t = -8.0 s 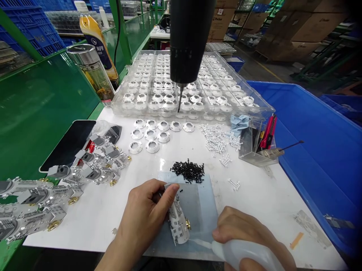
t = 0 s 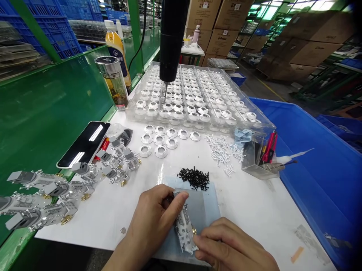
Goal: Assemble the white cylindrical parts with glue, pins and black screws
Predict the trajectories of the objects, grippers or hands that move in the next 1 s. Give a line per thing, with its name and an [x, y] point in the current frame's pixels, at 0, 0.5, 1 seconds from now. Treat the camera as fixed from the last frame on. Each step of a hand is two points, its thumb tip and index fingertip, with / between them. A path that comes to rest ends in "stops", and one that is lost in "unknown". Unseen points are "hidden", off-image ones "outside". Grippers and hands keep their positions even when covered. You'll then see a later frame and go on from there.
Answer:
white cylindrical part with gold fitting: [185, 230] [182, 230] [190, 223]
left hand: [183, 191]/[173, 209] [184, 196]/[177, 209] [188, 248]/[181, 201]

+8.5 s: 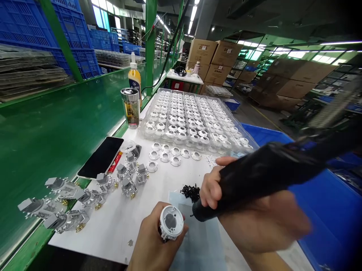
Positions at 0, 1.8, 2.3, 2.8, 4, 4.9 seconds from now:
white cylindrical part with gold fitting: [170, 227] [189, 236] [189, 236] [191, 239] [187, 235] [173, 205]
black electric screwdriver: [257, 175] hidden hidden [289, 213] [289, 176] [265, 159]
white ring cap: [171, 221] [194, 234] [194, 235] [194, 236] [190, 230] [177, 197]
left hand: [185, 221]/[180, 221] [210, 249]/[191, 221] [208, 249]/[192, 221] [213, 247]/[202, 227] [192, 241]/[186, 202] [185, 200]/[179, 198]

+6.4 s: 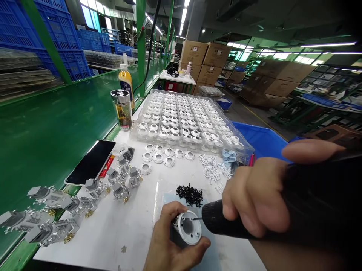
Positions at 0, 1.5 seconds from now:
left hand: [201, 239]/[184, 212] [203, 233]/[194, 213]

